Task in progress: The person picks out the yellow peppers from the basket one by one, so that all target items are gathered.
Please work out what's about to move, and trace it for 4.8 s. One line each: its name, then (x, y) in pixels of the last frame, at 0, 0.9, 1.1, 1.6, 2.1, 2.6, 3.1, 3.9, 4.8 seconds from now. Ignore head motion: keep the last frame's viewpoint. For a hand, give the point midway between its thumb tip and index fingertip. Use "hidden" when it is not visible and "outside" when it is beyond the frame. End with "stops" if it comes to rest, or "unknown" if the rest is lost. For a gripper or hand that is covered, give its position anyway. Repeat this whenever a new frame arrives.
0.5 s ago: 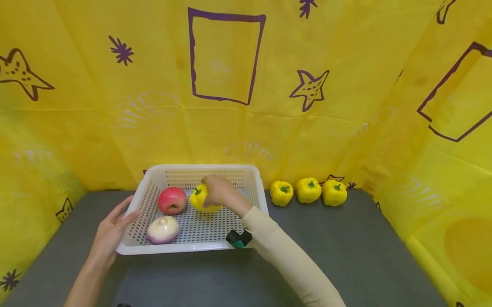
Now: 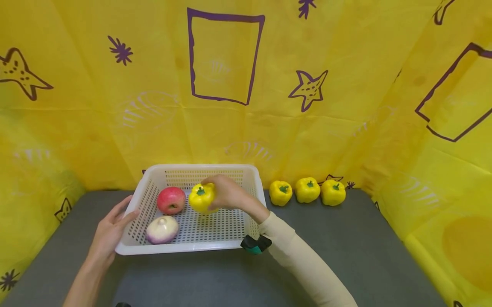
yellow bell pepper: (203, 198) (228, 187) (235, 186) (251, 181) (271, 180) (285, 179) (322, 175) (355, 177) (362, 196)
right hand: (201, 198) (227, 187) (233, 185) (252, 181) (272, 180) (287, 180) (325, 177) (361, 176) (367, 194)

